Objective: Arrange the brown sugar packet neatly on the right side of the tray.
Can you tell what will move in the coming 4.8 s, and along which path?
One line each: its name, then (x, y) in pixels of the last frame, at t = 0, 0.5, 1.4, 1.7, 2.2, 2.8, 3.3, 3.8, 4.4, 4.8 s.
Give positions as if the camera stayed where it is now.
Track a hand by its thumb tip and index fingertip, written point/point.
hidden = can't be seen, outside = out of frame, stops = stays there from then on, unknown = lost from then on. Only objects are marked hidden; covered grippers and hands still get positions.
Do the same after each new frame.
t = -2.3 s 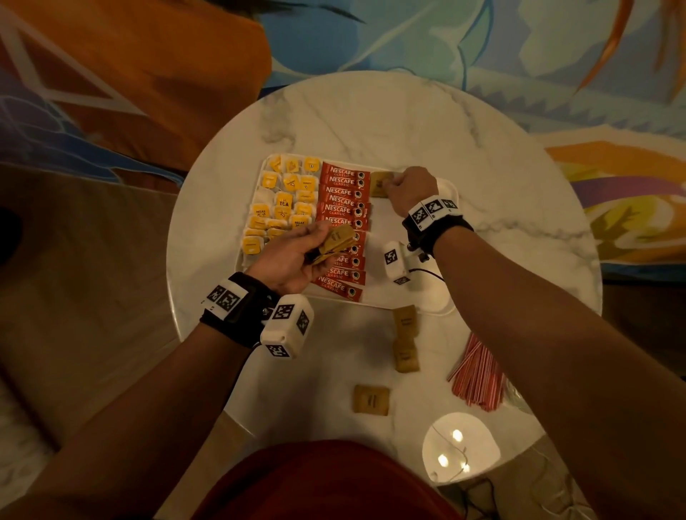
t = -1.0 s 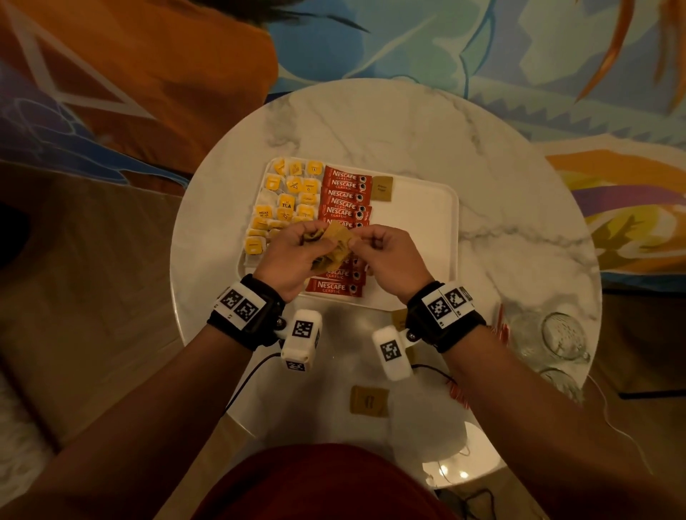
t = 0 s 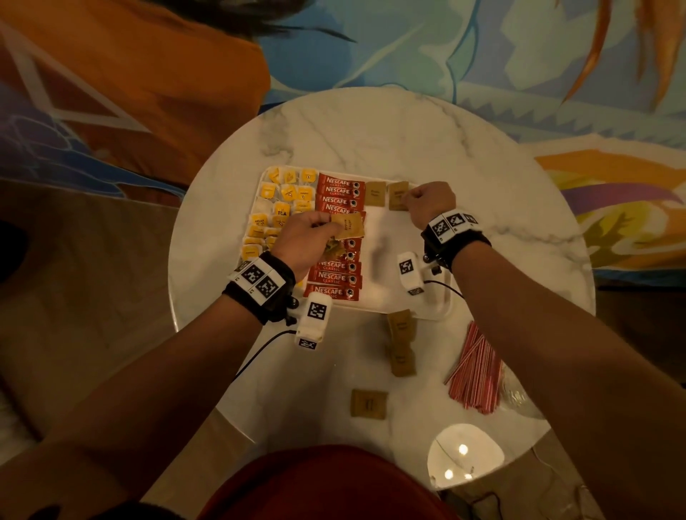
brown sugar packet: (348, 225) (347, 225) (377, 208) stops
brown sugar packet: hidden hidden hidden hidden (349, 226) (367, 218) (368, 229) (396, 208) (394, 215) (395, 216)
stack of brown sugar packets: (333, 247) (334, 247) (334, 224) (338, 227) (336, 229) (351, 242) (349, 240) (345, 239) (341, 248) (341, 249)
left hand: (342, 226)/(344, 224) (344, 229)/(345, 222) (333, 219)/(345, 202) (332, 224)/(347, 204) (343, 219)/(349, 211) (360, 228)/(364, 223) (356, 226)/(360, 226) (354, 225)/(359, 226) (346, 229)/(350, 223) (347, 229)/(348, 224)
right hand: (408, 193)/(408, 198) (399, 192)/(409, 195) (386, 209)/(383, 216) (384, 215)/(383, 224) (361, 227)/(348, 220) (378, 218)/(375, 210) (372, 235)/(370, 234) (406, 215)/(398, 225) (401, 213)/(406, 209) (373, 219)/(369, 211)

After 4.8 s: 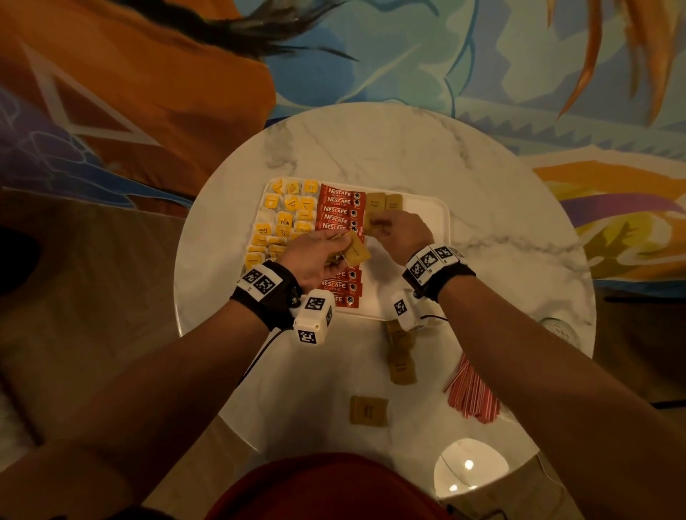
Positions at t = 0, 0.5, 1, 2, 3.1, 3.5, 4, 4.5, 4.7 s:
brown sugar packet: (355, 250) (354, 254) (357, 278) (375, 243) stops
brown sugar packet: hidden hidden hidden hidden (359, 260) (358, 260) (364, 273) (365, 264) (377, 254)
stack of brown sugar packets: (342, 257) (337, 266) (343, 292) (335, 282) (345, 286) (341, 279) (344, 300) (352, 294) hidden
left hand: (347, 237)/(349, 233) (349, 241)/(352, 244) (348, 290)/(354, 280) (337, 283)/(350, 268) (350, 256)/(362, 272) (349, 260)/(356, 257) (360, 288)/(360, 290) (369, 282)/(370, 279) (370, 281)/(371, 276)
right hand: (374, 228)/(369, 221) (364, 251)/(357, 249) (365, 284)/(362, 268) (383, 239)/(381, 241) (367, 256)/(368, 254) (373, 267)/(372, 261) (371, 269)/(365, 268) (371, 266)/(370, 275) (382, 254)/(379, 265)

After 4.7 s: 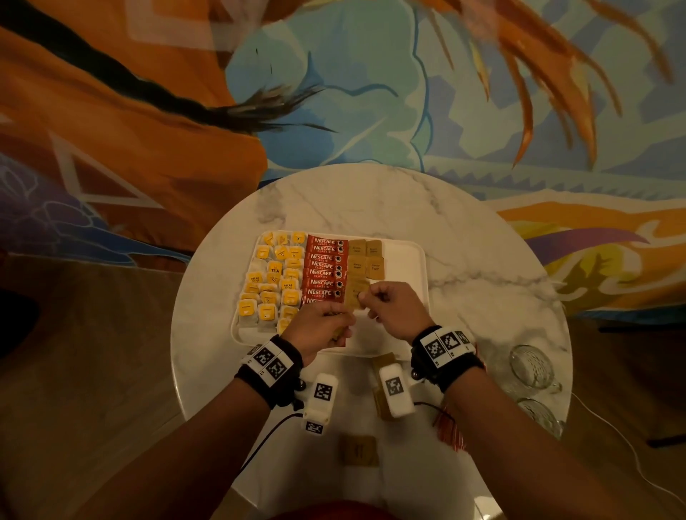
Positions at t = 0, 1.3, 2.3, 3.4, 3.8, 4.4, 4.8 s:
brown sugar packet: (357, 294) (372, 283) stops
brown sugar packet: hidden (338, 312) (345, 307) (356, 304) stops
brown sugar packet: (384, 361) (384, 361) (384, 361) hidden hidden (389, 374) (390, 391)
brown sugar packet: (382, 404) (382, 404) (382, 404) (382, 404) (382, 404) (382, 404) (392, 414)
left hand: (353, 320)/(354, 315) (340, 310)/(347, 310) (346, 320)/(347, 316) (342, 336)/(347, 338) (334, 344)/(337, 347) (362, 405)/(356, 390) (376, 450)/(363, 429)
right hand: (362, 294)/(361, 305) (346, 300)/(342, 304) (359, 304)/(354, 295) (360, 303)/(360, 308) (355, 301)/(361, 302) (381, 375)/(379, 361) (382, 418)/(386, 393)

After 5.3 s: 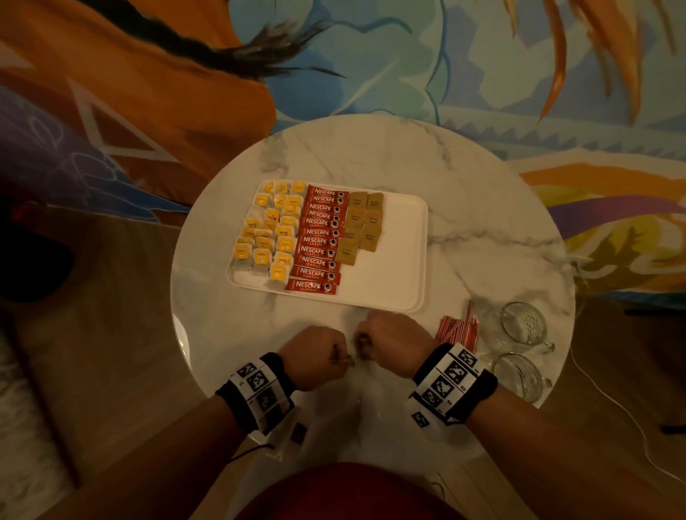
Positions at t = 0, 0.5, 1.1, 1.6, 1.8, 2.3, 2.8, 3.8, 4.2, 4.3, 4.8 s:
brown sugar packet: (362, 343) (363, 309) (347, 300) (348, 283) (342, 275) (345, 283) (365, 246) stops
brown sugar packet: (362, 338) (359, 324) (344, 308) (341, 300) (348, 290) (341, 301) (328, 294) (324, 292) (325, 292) (325, 292) (327, 286)
brown sugar packet: (340, 355) (327, 323) (325, 311) (334, 307) (333, 303) (329, 310) (312, 288) (306, 286) stops
left hand: (349, 365)/(338, 368) (331, 330)/(344, 318) (341, 295)/(345, 294) (341, 282)/(351, 286) (338, 283)/(342, 290) (336, 291)/(339, 297) (325, 288)/(334, 279) (322, 287)/(329, 279) (322, 287)/(329, 278) (322, 287)/(329, 279) (323, 284)/(324, 270)
right hand: (361, 349)/(361, 347) (358, 322)/(352, 312) (356, 299)/(350, 292) (364, 295)/(351, 286) (369, 288)/(356, 280) (357, 296)/(354, 297) (374, 250)/(370, 257) (346, 253)/(344, 252) (375, 236)/(368, 236) (373, 241)/(366, 239) (372, 234)/(369, 226)

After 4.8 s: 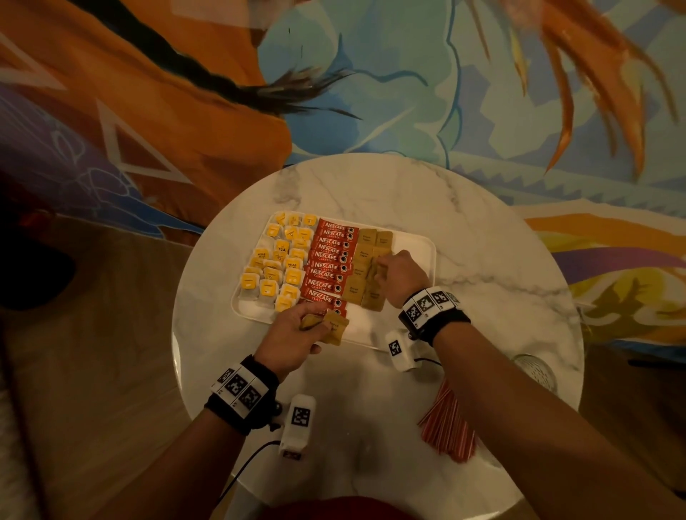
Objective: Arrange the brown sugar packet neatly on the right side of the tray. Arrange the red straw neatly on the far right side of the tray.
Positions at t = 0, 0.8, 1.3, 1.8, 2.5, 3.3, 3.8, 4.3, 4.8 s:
brown sugar packet: (334, 327) (352, 309) (352, 306) (351, 303) (351, 303) (351, 303) (352, 308) stops
brown sugar packet: (313, 321) (308, 319) (305, 318) (327, 313) (352, 322) (367, 313) (368, 312) (368, 314) (369, 318)
left hand: (329, 322)/(331, 308) (324, 315)/(323, 304) (315, 308)/(317, 304) (321, 300)/(336, 295) (338, 319)/(339, 310) (330, 318)/(336, 298) (341, 314)/(357, 305) (345, 317)/(357, 309) (381, 361)/(389, 347)
right hand: (380, 272)/(377, 263) (360, 309)/(359, 319) (358, 301)/(362, 305) (344, 305)/(346, 329) (360, 325)/(360, 333) (364, 319)/(366, 314) (370, 317)/(366, 314) (369, 314)/(370, 307) (420, 374)/(437, 366)

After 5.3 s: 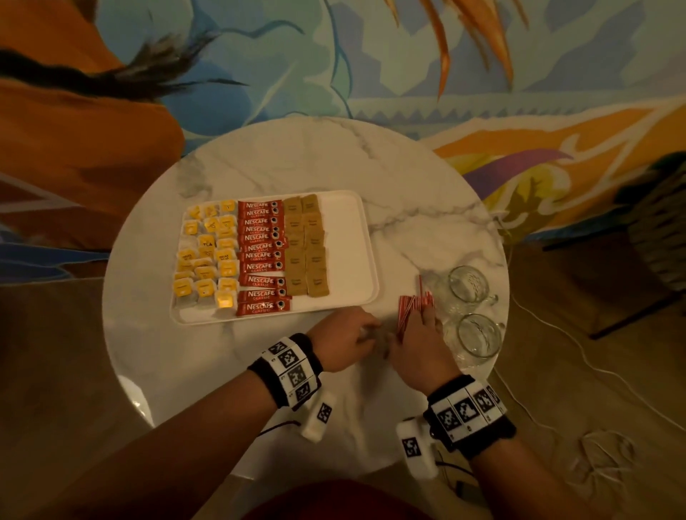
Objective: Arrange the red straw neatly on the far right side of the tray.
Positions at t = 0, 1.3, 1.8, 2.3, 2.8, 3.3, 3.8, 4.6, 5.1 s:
bunch of red straws: (414, 316) (357, 336) (334, 345) (332, 350) (332, 346) (336, 346) (337, 342) (315, 312) (297, 312)
left hand: (371, 342)/(378, 330) (337, 341)/(351, 331) (335, 355)/(336, 331) (334, 354)/(336, 343) (337, 350)/(338, 331) (340, 342)/(339, 332) (335, 343)/(326, 340) (322, 325)/(317, 345) (307, 333)/(305, 346)
right hand: (390, 333)/(415, 310) (379, 331)/(371, 321) (341, 358)/(335, 326) (341, 354)/(337, 343) (342, 340)/(338, 336) (343, 339)/(337, 331) (339, 344)/(336, 331) (363, 286)/(339, 261) (341, 289)/(320, 258)

